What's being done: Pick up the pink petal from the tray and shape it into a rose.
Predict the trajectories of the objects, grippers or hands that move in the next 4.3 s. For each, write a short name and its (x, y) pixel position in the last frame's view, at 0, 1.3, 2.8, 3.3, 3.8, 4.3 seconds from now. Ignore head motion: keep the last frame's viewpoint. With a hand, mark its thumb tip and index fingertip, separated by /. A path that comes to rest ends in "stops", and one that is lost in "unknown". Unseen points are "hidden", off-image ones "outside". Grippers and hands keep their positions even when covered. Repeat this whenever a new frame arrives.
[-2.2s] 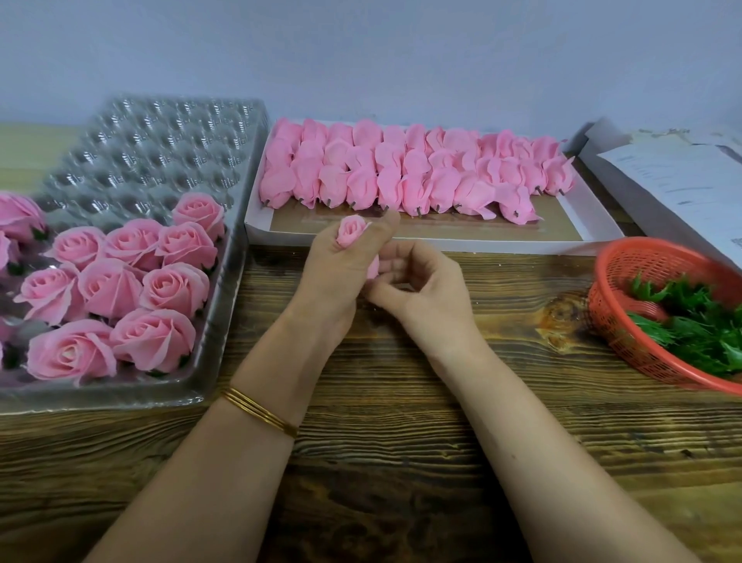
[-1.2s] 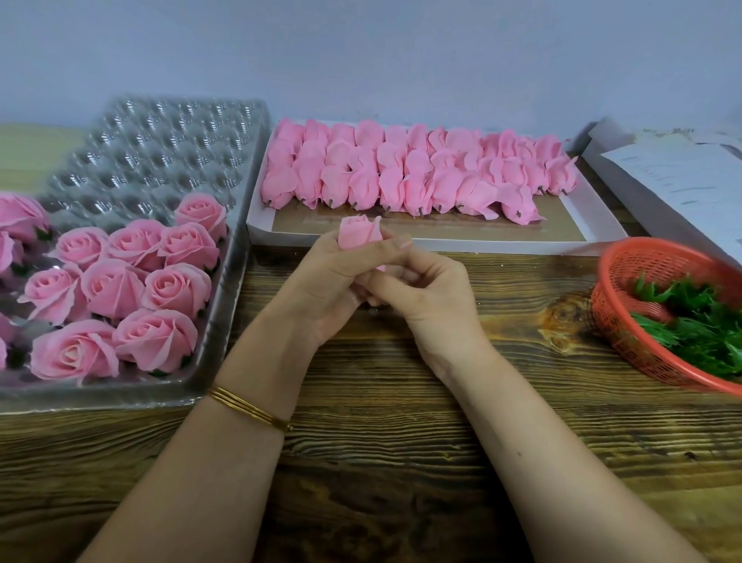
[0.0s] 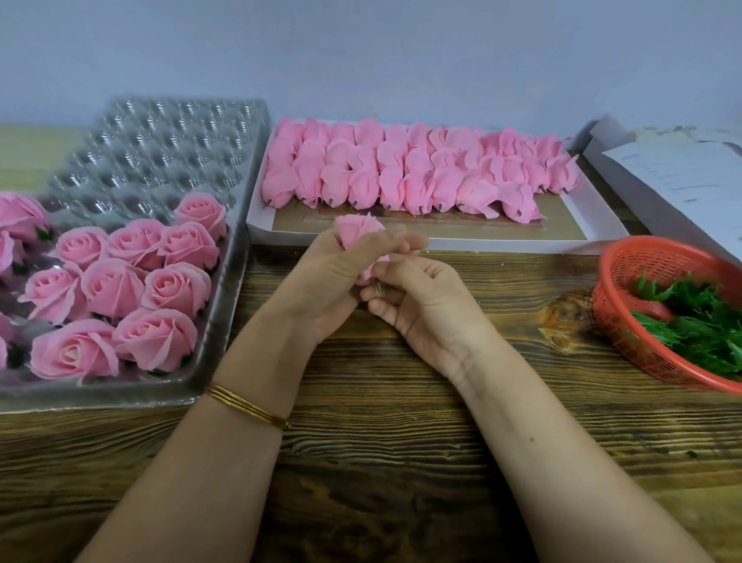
right hand: (365, 268)/(362, 272) (367, 269)/(369, 272) (355, 276)/(356, 275) (358, 275)/(358, 273) (360, 273)/(361, 282) (352, 286)/(364, 254)

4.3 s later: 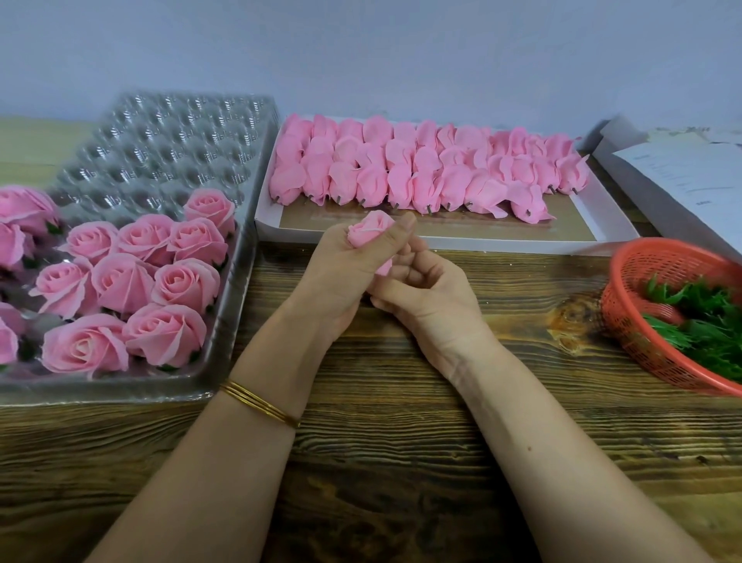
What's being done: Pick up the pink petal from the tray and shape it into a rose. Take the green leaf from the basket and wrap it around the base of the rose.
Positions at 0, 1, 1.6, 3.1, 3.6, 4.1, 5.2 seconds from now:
pink rose: (371, 234) (393, 253) (392, 259) (381, 249) (376, 244) stops
left hand: (417, 223)/(422, 246) (428, 263)/(432, 251) (422, 270)/(430, 272) (424, 242)/(390, 266) (417, 237)/(386, 263) stops
right hand: (359, 284)/(372, 252) (401, 238)/(403, 239) (390, 251)/(389, 249) (594, 215)/(590, 207) unknown

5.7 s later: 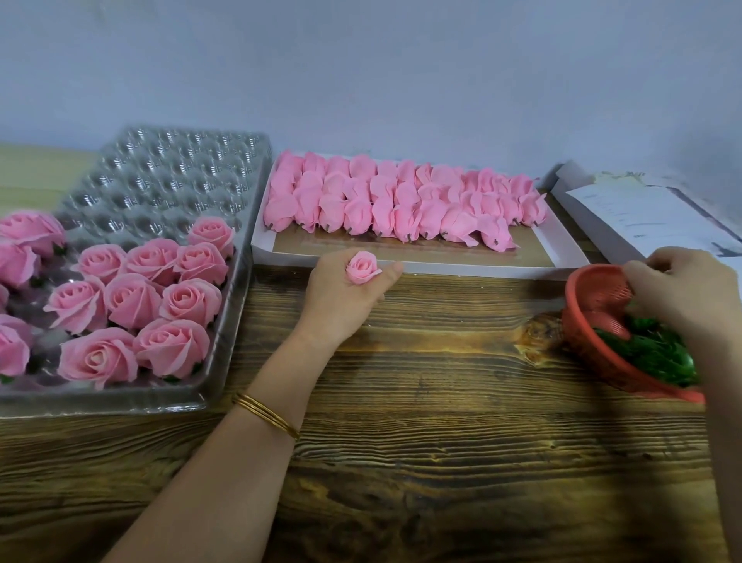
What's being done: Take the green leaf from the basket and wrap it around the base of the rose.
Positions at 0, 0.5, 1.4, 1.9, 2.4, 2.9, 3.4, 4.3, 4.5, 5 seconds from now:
pink rose: (363, 267) (361, 267) (337, 254) (342, 257) (354, 264) stops
green leaf calyx: hidden (611, 234) (371, 307) (373, 305) (370, 306) (371, 300) stops
left hand: (397, 261)/(374, 285) (396, 261)/(376, 282) (375, 237)/(369, 261) (372, 227)/(376, 264) (381, 238)/(381, 276) stops
right hand: (629, 271)/(628, 285) (603, 226)/(615, 211) (349, 324)/(360, 282) (352, 321)/(371, 271) (352, 321)/(370, 264) (372, 315)/(366, 265) (367, 313)/(366, 282) (363, 316)/(362, 283) (362, 319)/(366, 280) (362, 321)/(367, 287)

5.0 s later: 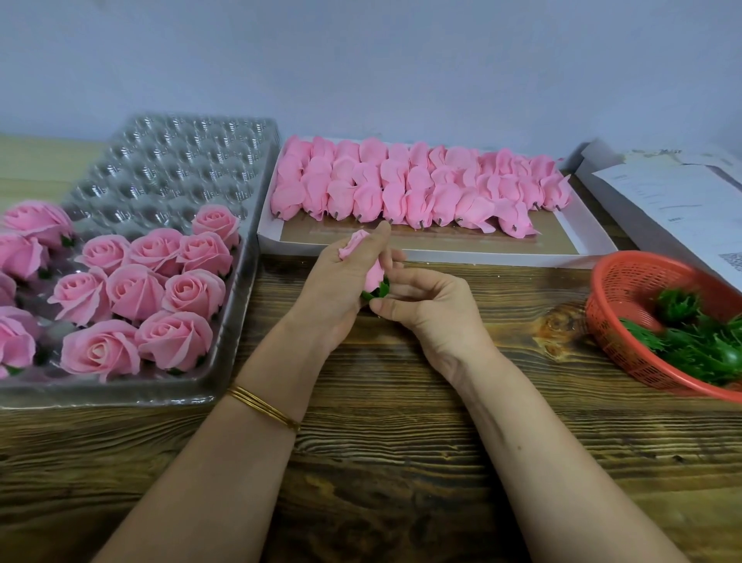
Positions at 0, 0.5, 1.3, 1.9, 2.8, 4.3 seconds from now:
pink rose: (362, 255) (360, 255) (365, 256) (373, 260) (379, 265) (380, 261)
left hand: (391, 225)/(389, 270) (384, 226)/(386, 269) (393, 228)/(414, 256) (401, 239)/(422, 265) (411, 265)/(411, 284) (416, 275)/(419, 253)
right hand: (370, 312)/(375, 277) (374, 304)/(373, 282) (372, 304)/(381, 273) (382, 306)/(374, 261) (370, 315)/(364, 269) (371, 305)/(381, 268)

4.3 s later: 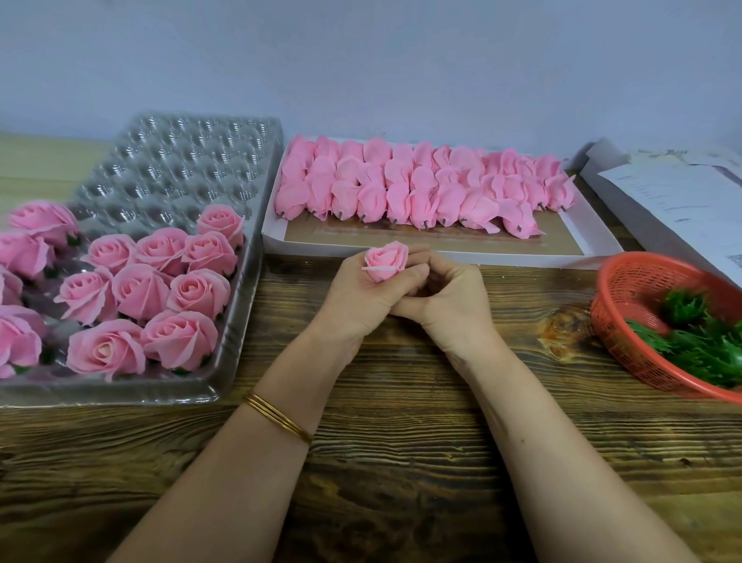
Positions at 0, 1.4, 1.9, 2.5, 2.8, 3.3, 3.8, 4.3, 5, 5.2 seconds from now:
pink rose: (385, 261) (398, 271) (392, 265) (394, 274) (403, 280) (409, 283) (409, 288) (401, 283) (355, 246) (362, 247)
left hand: (420, 276)/(424, 253) (423, 278)/(424, 274) (412, 283)/(412, 283) (431, 284)/(428, 277) (432, 298)/(438, 282) (436, 310)/(441, 296) (438, 311)/(440, 300) (436, 299)/(437, 291) (402, 249)/(398, 251) (409, 249)/(398, 260)
right hand: (376, 305)/(386, 268) (377, 269)/(385, 249) (372, 266)/(375, 241) (400, 262)/(403, 237) (393, 276)/(388, 265) (384, 280)/(381, 253) (407, 277)/(396, 278) (395, 268)/(382, 274) (389, 287)/(381, 253) (364, 297)/(367, 267)

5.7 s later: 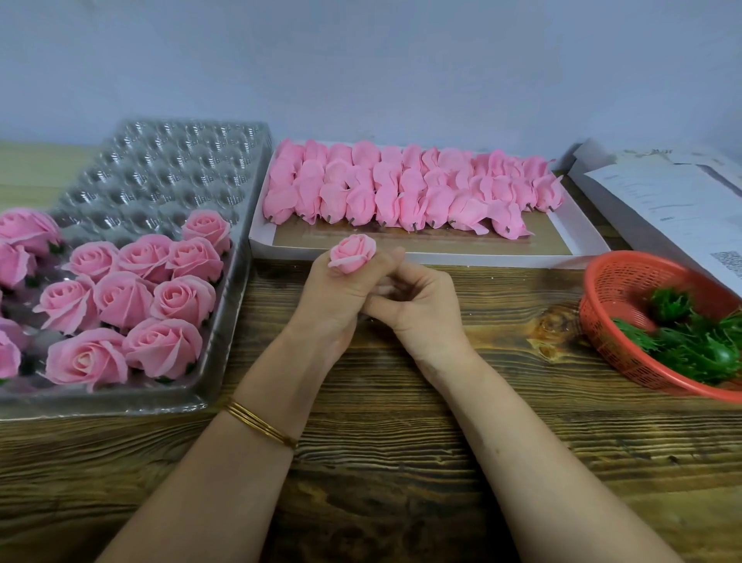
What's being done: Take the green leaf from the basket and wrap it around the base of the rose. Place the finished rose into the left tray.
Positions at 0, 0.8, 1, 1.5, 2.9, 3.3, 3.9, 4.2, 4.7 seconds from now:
pink rose: (352, 253) (360, 254) (367, 251) hidden (120, 167) (99, 190) (76, 215) (82, 227) (87, 225)
left hand: (401, 254)/(380, 262) (410, 273)/(393, 250) (393, 256)/(373, 214) (413, 248)/(387, 223) (171, 204)/(160, 183) unknown
right hand: (350, 301)/(354, 270) (356, 301)/(361, 278) (359, 292)/(362, 264) (359, 297)/(365, 279) (361, 289)/(389, 248) (366, 290)/(389, 250) (370, 289)/(390, 252) stops

